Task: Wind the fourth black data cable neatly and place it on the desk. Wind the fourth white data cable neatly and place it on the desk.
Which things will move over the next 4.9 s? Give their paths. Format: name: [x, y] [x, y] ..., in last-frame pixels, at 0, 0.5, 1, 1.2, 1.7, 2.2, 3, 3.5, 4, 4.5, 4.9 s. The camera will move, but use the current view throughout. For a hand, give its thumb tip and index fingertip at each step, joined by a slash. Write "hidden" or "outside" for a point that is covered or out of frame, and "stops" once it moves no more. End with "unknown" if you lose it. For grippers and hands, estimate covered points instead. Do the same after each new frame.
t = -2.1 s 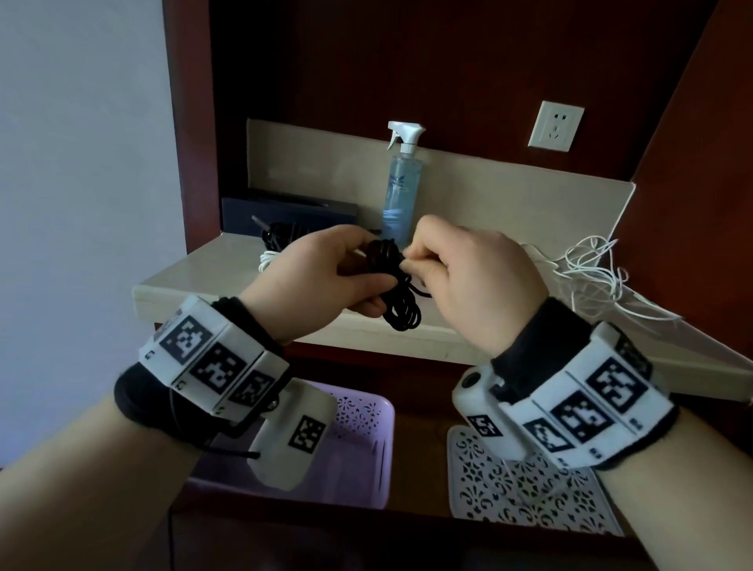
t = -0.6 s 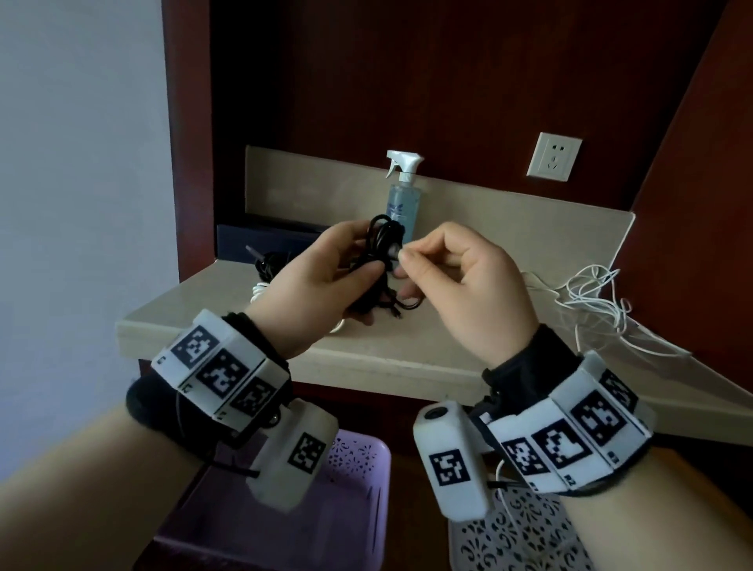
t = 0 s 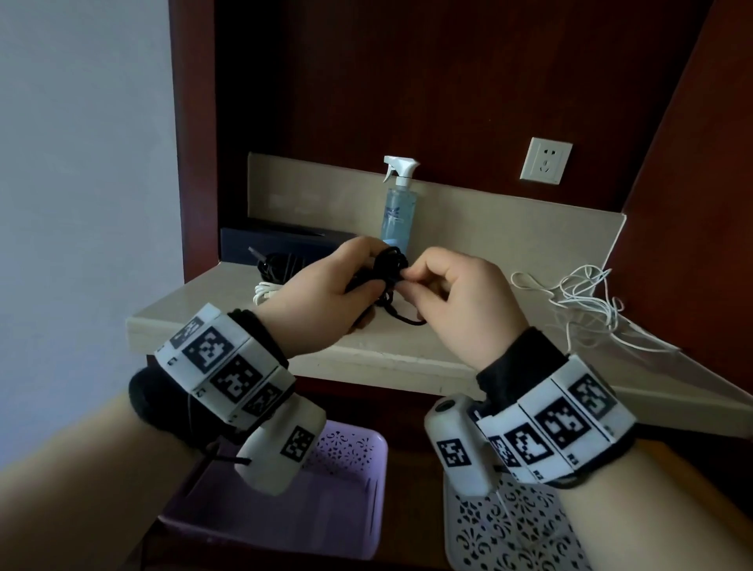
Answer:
black data cable: [389, 276] [388, 261] [391, 311] [394, 317] [398, 334] [362, 286] [396, 300] [394, 308] [388, 305] [382, 303] [382, 303]
white data cable: [585, 301] [585, 301] [585, 301] [585, 301] [585, 301] [585, 301] [585, 301] [585, 301] [667, 316] [669, 316] [699, 329]
left hand: [382, 276]/[402, 253] [380, 266]/[377, 229] [397, 316]/[397, 290] [393, 325]/[401, 305] [397, 346]/[410, 325] [357, 279]/[340, 263] [387, 301]/[371, 301] unknown
right hand: [394, 284]/[400, 286] [407, 250]/[413, 253] [407, 309]/[407, 302] [435, 251]/[438, 257] [391, 284]/[393, 296] [364, 299]/[351, 281] [409, 309]/[405, 310] [417, 312]/[414, 311] [567, 407]/[546, 390] [660, 265]/[670, 284] [706, 317]/[696, 324]

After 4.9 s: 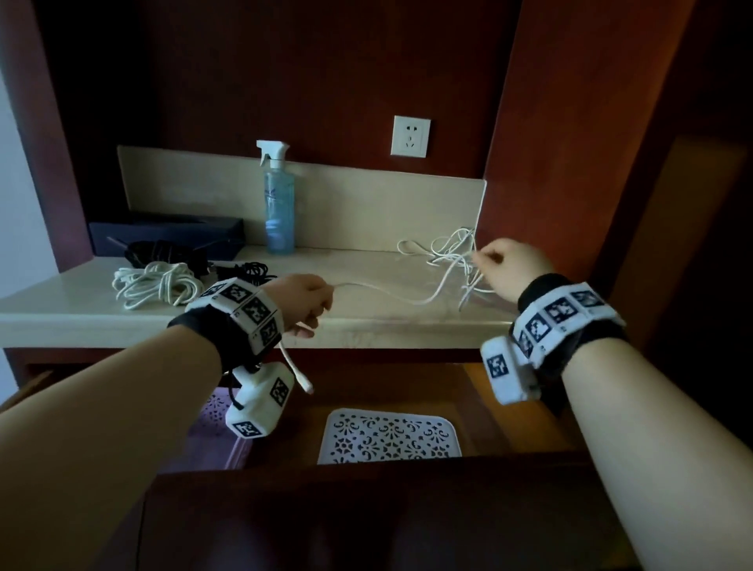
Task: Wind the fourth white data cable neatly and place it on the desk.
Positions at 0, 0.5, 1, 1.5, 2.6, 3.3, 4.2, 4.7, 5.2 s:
white data cable: [452, 259] [421, 245] [467, 292] [480, 319] [428, 326] [384, 316] [313, 343] [376, 327] [344, 319]
left hand: [332, 291]/[330, 309] [373, 254]/[378, 273] [371, 267]/[389, 289] [319, 270]/[363, 275] [424, 335]/[439, 331] [332, 288]/[382, 281] [261, 265]/[289, 287] [411, 320]/[409, 348] [342, 303]/[370, 321]
right hand: [472, 251]/[475, 259] [450, 245]/[438, 266] [457, 324]/[455, 332] [466, 357]/[458, 363] [480, 305]/[462, 315] [438, 318]/[426, 330] [383, 302]/[377, 307] [385, 277]/[379, 279] [405, 284]/[405, 281]

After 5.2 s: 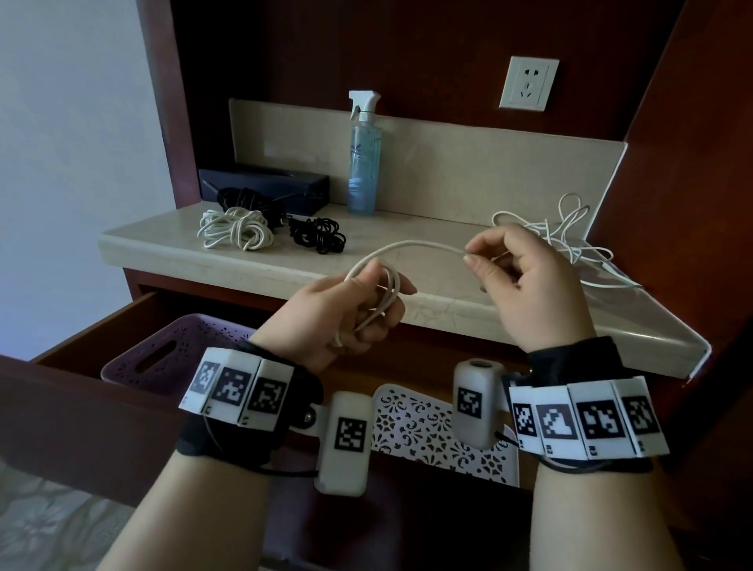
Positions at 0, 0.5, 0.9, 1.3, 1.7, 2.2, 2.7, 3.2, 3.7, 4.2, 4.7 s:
white data cable: [379, 285] [366, 277] [315, 276] [315, 290] [397, 315] [397, 301] [337, 282] [306, 274] [217, 281] [363, 335] [299, 284]
left hand: [378, 265]/[412, 293] [342, 233]/[397, 247] [277, 217]/[335, 242] [293, 212]/[332, 244] [395, 252]/[427, 331] [429, 321]/[434, 337] [341, 241]/[385, 255] [280, 221]/[331, 244] [154, 215]/[232, 246] [341, 279]/[396, 360] [309, 262]/[353, 262]
right hand: [467, 255]/[467, 250] [414, 311]/[399, 299] [470, 304]/[463, 318] [402, 335]/[392, 339] [394, 283]/[428, 277] [406, 265]/[425, 265] [438, 265]/[426, 275] [371, 311]/[362, 321] [397, 274]/[389, 281] [384, 198]/[380, 202] [425, 227]/[426, 231]

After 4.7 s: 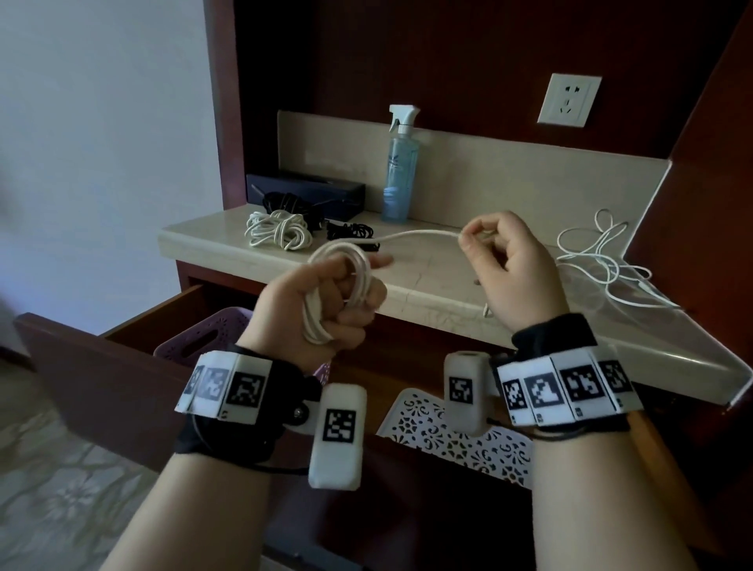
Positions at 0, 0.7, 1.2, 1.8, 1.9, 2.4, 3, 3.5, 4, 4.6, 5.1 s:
white data cable: [341, 280] [333, 266] [332, 271] [278, 243] [320, 272] [339, 274] [336, 261] [346, 266] [331, 266] [430, 321] [369, 279]
left hand: [353, 261]/[393, 263] [360, 259]/[374, 246] [326, 225]/[362, 242] [293, 200]/[320, 241] [303, 203]/[352, 268] [357, 260]/[380, 272] [306, 207]/[370, 222] [313, 217]/[375, 233] [348, 218]/[362, 249] [458, 360]/[471, 338] [389, 259]/[421, 239]
right hand: [461, 235]/[461, 239] [456, 278]/[452, 282] [394, 326]/[390, 332] [361, 255]/[351, 257] [344, 238]/[337, 240] [395, 235]/[410, 250] [479, 283]/[459, 274] [466, 319]/[449, 328] [471, 301]/[457, 307] [451, 247]/[451, 244] [499, 266]/[477, 233]

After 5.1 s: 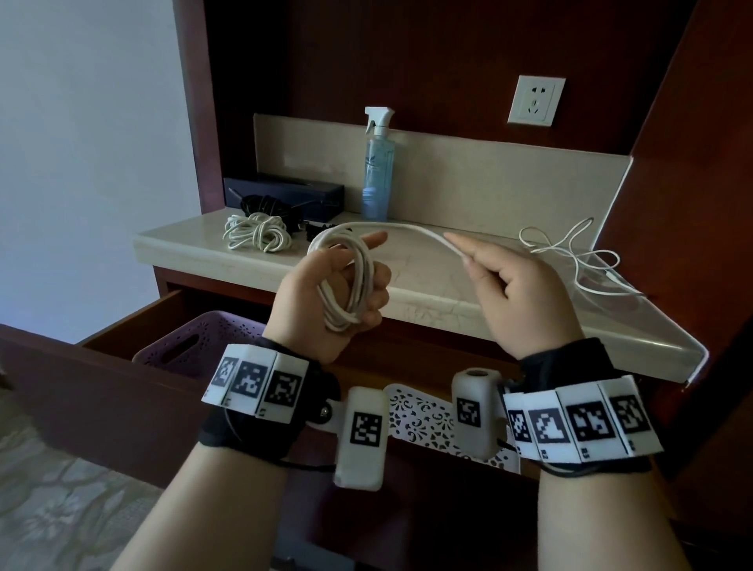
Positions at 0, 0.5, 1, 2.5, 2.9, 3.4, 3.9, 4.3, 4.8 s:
white data cable: [344, 276] [355, 269] [323, 257] [324, 271] [344, 275] [312, 269] [310, 259] [396, 292] [327, 260]
left hand: [360, 255]/[392, 236] [365, 245]/[395, 232] [331, 223]/[348, 227] [340, 246]/[363, 235] [359, 245]/[388, 238] [316, 238]/[322, 242] [331, 218]/[337, 245] [442, 322]/[426, 294] [343, 250]/[379, 228]
right hand: [466, 259]/[445, 229] [441, 301]/[420, 284] [446, 295]/[436, 308] [457, 259]/[452, 260] [430, 274]/[440, 285] [440, 295]/[448, 306] [458, 244]/[451, 241] [448, 188]/[443, 185] [460, 219]/[445, 222]

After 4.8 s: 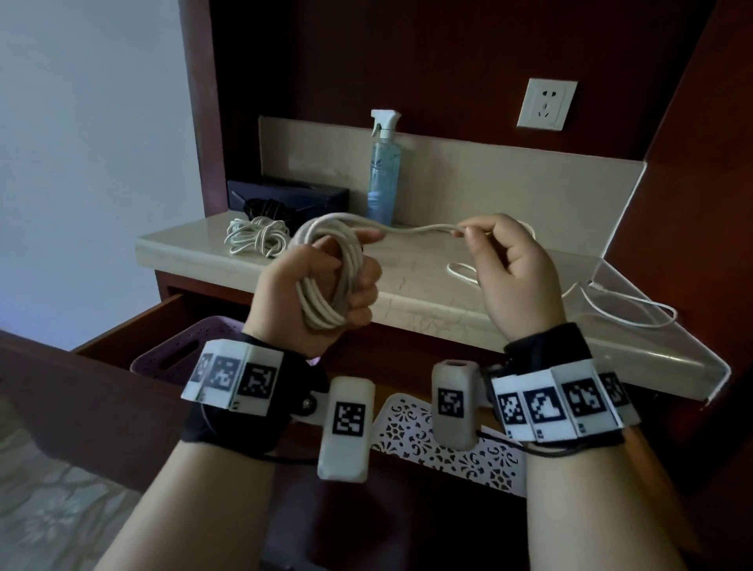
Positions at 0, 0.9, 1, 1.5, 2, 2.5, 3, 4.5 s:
white data cable: [329, 270] [320, 276] [306, 273] [319, 277] [371, 306] [342, 278] [347, 271] [381, 273]
left hand: [346, 261]/[385, 237] [323, 263]/[356, 251] [310, 253]/[334, 247] [349, 244]/[357, 268] [420, 332]/[416, 312] [360, 308]/[395, 269] [366, 291]/[394, 234] [429, 281]/[389, 271]
right hand: [470, 228]/[454, 231] [420, 292]/[421, 307] [429, 295]/[427, 314] [424, 275]/[410, 281] [367, 241]/[395, 238] [409, 229]/[416, 237] [418, 249]/[410, 268] [489, 234]/[469, 233]

